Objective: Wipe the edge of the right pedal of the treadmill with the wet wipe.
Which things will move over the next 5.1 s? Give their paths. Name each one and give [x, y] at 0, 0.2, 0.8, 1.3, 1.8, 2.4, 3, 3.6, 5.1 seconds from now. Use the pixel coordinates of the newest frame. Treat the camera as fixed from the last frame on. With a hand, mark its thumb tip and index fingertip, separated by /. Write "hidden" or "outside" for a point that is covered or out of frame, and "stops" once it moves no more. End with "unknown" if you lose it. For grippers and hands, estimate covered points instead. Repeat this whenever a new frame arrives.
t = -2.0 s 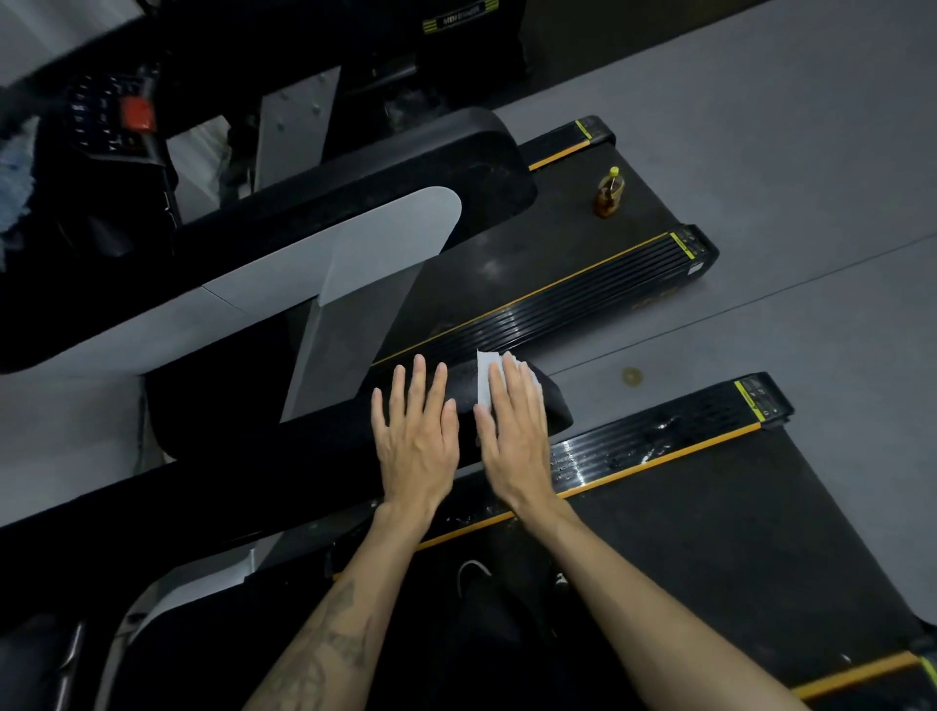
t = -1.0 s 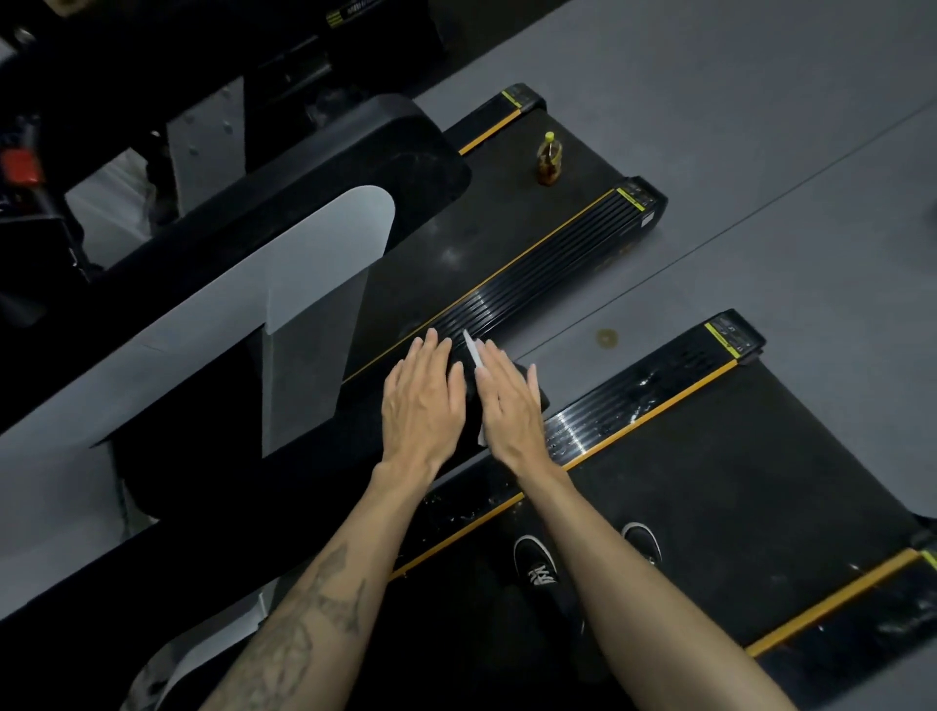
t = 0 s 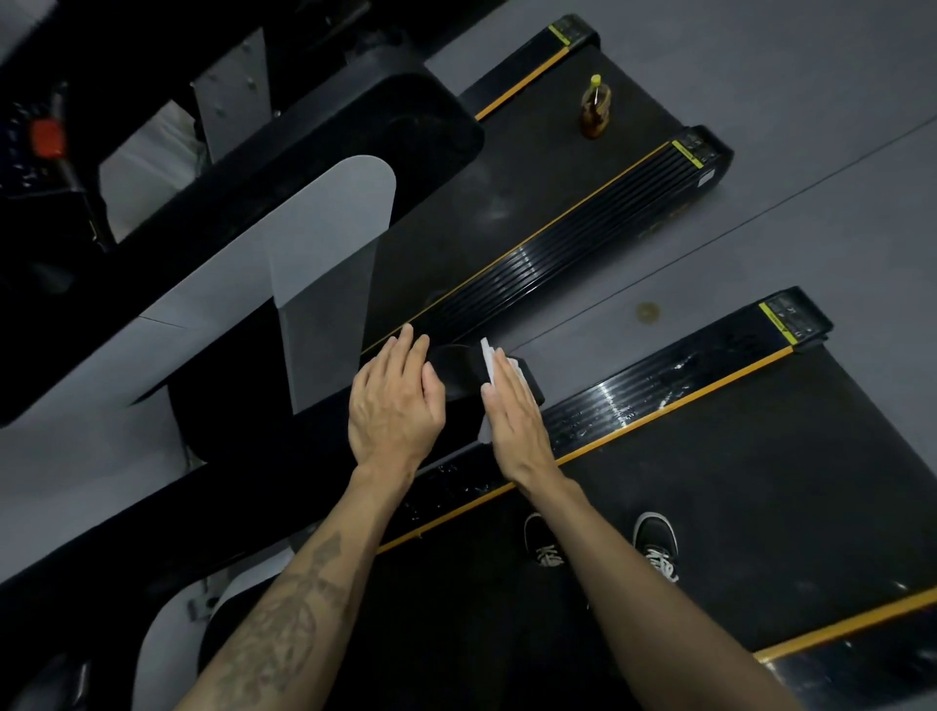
white wet wipe: [493, 369] [495, 382] [495, 371] [501, 357] [502, 350] [515, 369] [524, 377] [492, 367] [446, 420]
left hand: [422, 365]/[414, 338] [423, 366]/[414, 339] [439, 369]/[420, 333] [436, 369]/[419, 334] [436, 369]/[419, 335] [436, 368]/[419, 335] [434, 369]/[419, 335] [437, 367]/[422, 337] [421, 437]/[398, 422]
right hand: [489, 385]/[499, 352] [481, 400]/[488, 363] [492, 372]/[488, 341] [499, 363]/[498, 340] [505, 355]/[502, 336] [512, 374]/[522, 359] [526, 384]/[532, 370] [496, 387]/[494, 358] [486, 410]/[437, 388]

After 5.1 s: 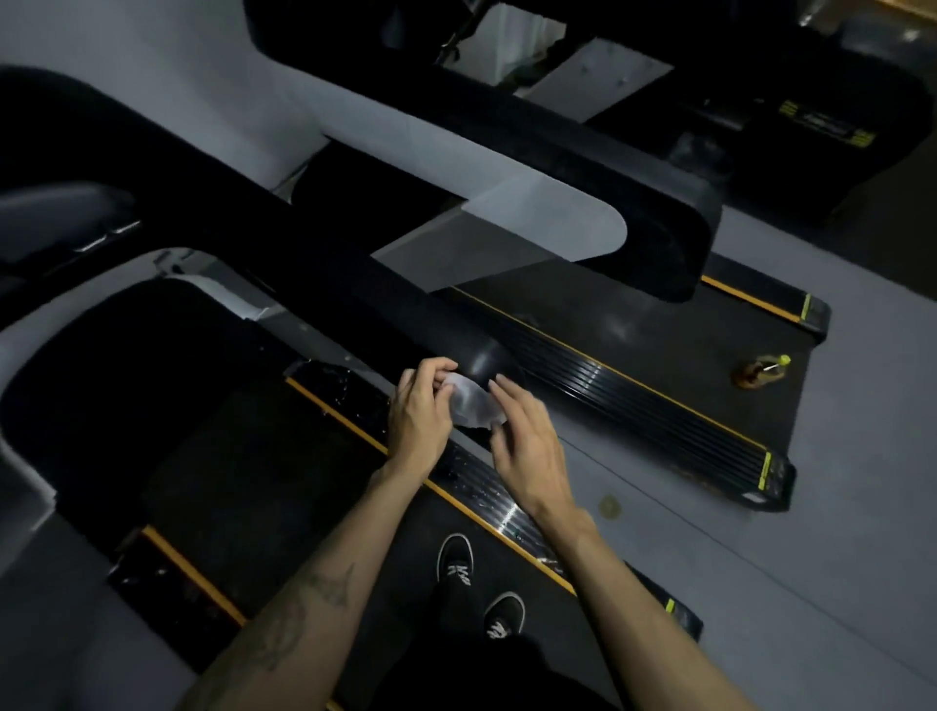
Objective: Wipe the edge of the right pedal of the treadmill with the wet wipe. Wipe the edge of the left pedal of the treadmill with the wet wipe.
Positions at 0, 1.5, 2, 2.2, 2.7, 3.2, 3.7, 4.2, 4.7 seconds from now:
white wet wipe: [471, 400] [437, 398] [441, 404] [461, 409] [453, 403] [454, 406] [461, 419] [461, 406] [469, 419]
left hand: [447, 388]/[450, 365] [470, 401]/[445, 383] [469, 403]/[437, 382] [493, 408]/[465, 386] [480, 400]/[457, 378] [486, 408]/[460, 385] [490, 413]/[463, 396] [480, 404]/[456, 397] [493, 407]/[463, 400]
right hand: [495, 427]/[493, 382] [457, 345]/[428, 336] [459, 351]/[428, 339] stops

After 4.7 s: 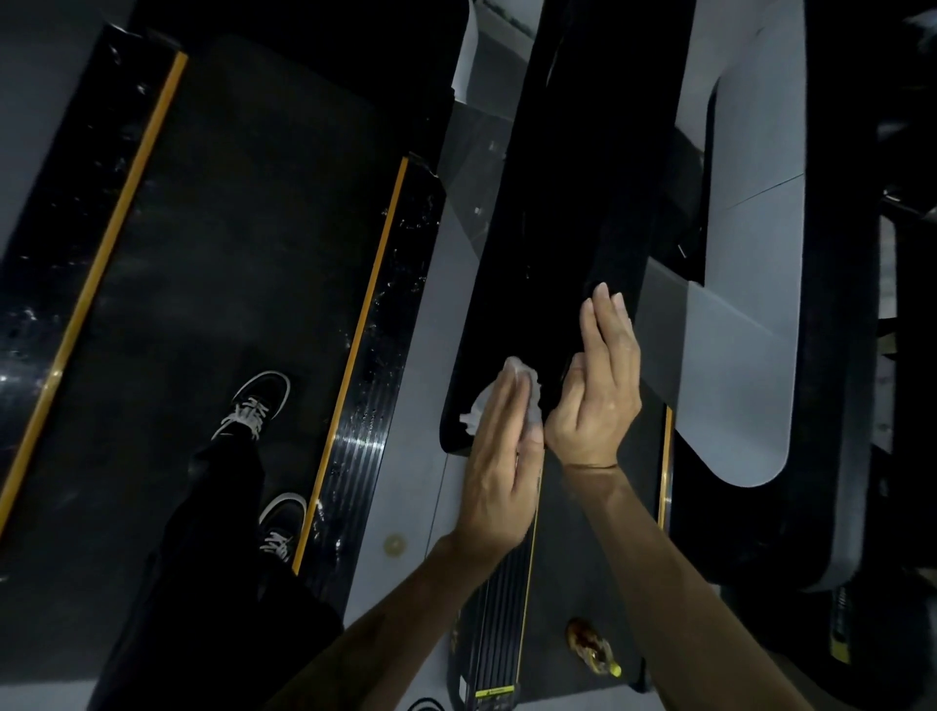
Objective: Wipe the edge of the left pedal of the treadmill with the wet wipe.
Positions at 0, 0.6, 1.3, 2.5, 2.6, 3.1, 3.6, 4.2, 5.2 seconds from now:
white wet wipe: [502, 396] [508, 431] [508, 393] [467, 401] [473, 412] [467, 410] [455, 410] [467, 412] [464, 388]
left hand: [536, 423]/[522, 378] [531, 460]/[518, 408] [513, 422]/[507, 378] [476, 423]/[465, 388] [480, 441]/[472, 402] [476, 436]/[464, 400] [468, 432]/[455, 398] [479, 438]/[467, 401] [481, 408]/[466, 377]
right hand: [596, 349]/[593, 303] [593, 354]/[592, 304] [565, 347]/[583, 291] [578, 337]/[546, 307] stops

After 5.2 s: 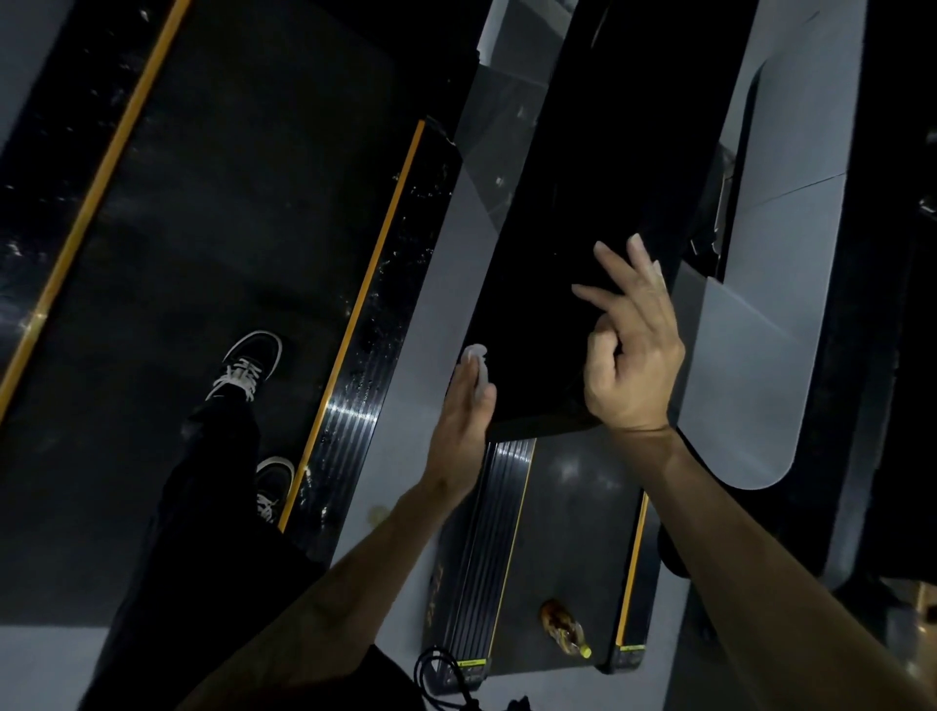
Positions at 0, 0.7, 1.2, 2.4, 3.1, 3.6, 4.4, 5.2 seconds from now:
white wet wipe: [476, 365] [509, 314] [501, 299] [514, 297] [516, 311] [510, 327] [574, 283] [545, 294]
left hand: [493, 387]/[477, 354] [530, 335]/[510, 301] [522, 314]/[504, 285] [532, 313]/[518, 277] [533, 333]/[522, 296] [528, 350]/[513, 310] [589, 307]/[582, 256] [580, 315]/[558, 272]
right hand: [611, 321]/[577, 290] [613, 320]/[580, 289] [612, 320]/[580, 290] [618, 318]/[600, 269] [618, 319]/[602, 266] [618, 321]/[602, 266] [627, 318]/[622, 258] [628, 327]/[626, 258]

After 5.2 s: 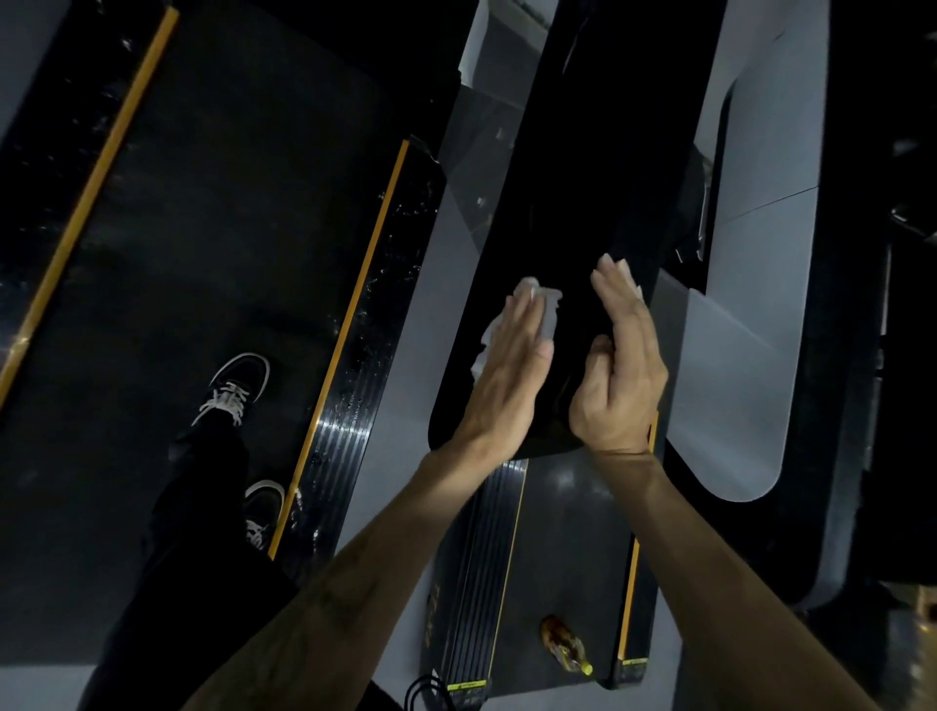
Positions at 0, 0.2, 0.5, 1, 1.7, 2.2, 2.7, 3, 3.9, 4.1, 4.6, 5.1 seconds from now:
white wet wipe: [523, 318] [532, 314] [508, 305] [506, 272] [484, 292] [484, 271] [491, 254] [498, 277] [480, 251] [477, 282] [480, 274] [489, 252]
left hand: [556, 340]/[536, 295] [568, 333]/[548, 286] [546, 314]/[525, 276] [531, 281]/[513, 249] [514, 298]/[493, 267] [507, 273]/[490, 253] [509, 264]/[493, 236] [527, 299]/[511, 260] [503, 250]/[490, 241] [512, 285]/[491, 262] [509, 276]/[491, 255] [516, 264]/[497, 240]
right hand: [605, 350]/[600, 282] [604, 349]/[599, 283] [605, 352]/[600, 281] [591, 335]/[585, 271] [584, 287]/[571, 260] [584, 291]/[572, 258] [579, 290]/[566, 256] [572, 278]/[558, 264] [579, 278]/[563, 261] stops

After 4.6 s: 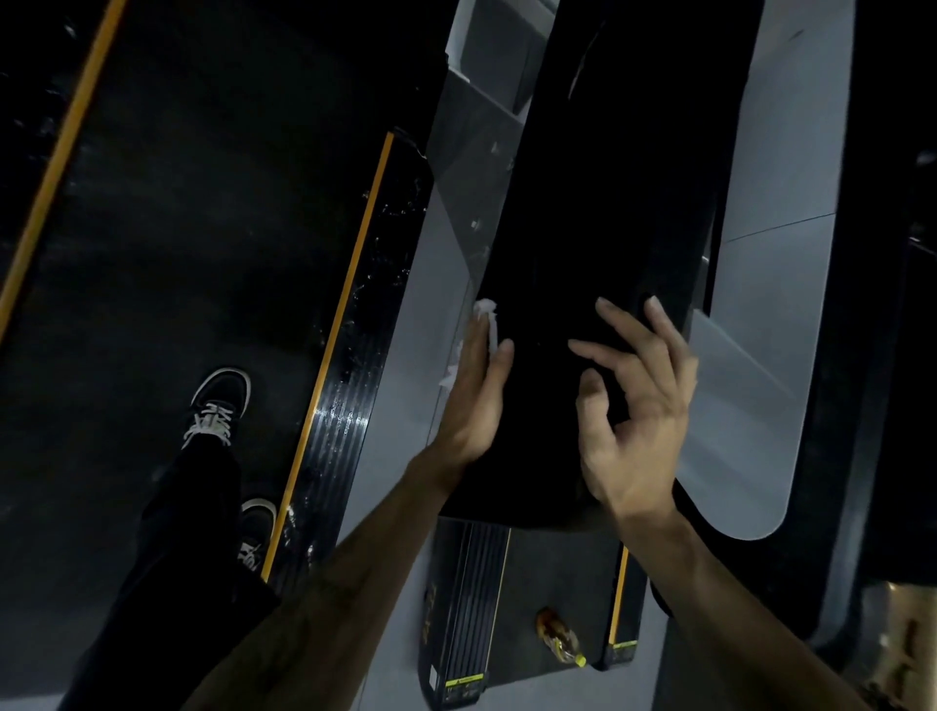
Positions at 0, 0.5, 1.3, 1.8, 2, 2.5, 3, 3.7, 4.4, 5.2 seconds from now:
white wet wipe: [479, 330] [489, 308] [522, 313] [523, 312] [509, 269] [523, 276] [570, 277] [568, 238] [543, 287] [538, 296]
left hand: [512, 338]/[490, 303] [520, 327]/[497, 290] [565, 337]/[540, 284] [552, 338]/[539, 287] [538, 285]/[518, 246] [554, 294]/[535, 249] [601, 311]/[594, 255] [589, 260]/[583, 209] [573, 314]/[566, 262] [566, 320]/[561, 267]
right hand: [592, 365]/[574, 342] [596, 363]/[575, 342] [598, 366]/[577, 337] [601, 372]/[600, 316] [602, 369]/[603, 313] [604, 369]/[616, 308] [627, 367]/[645, 306] [632, 374]/[654, 306] [654, 271]/[669, 211] [645, 223]/[673, 162]

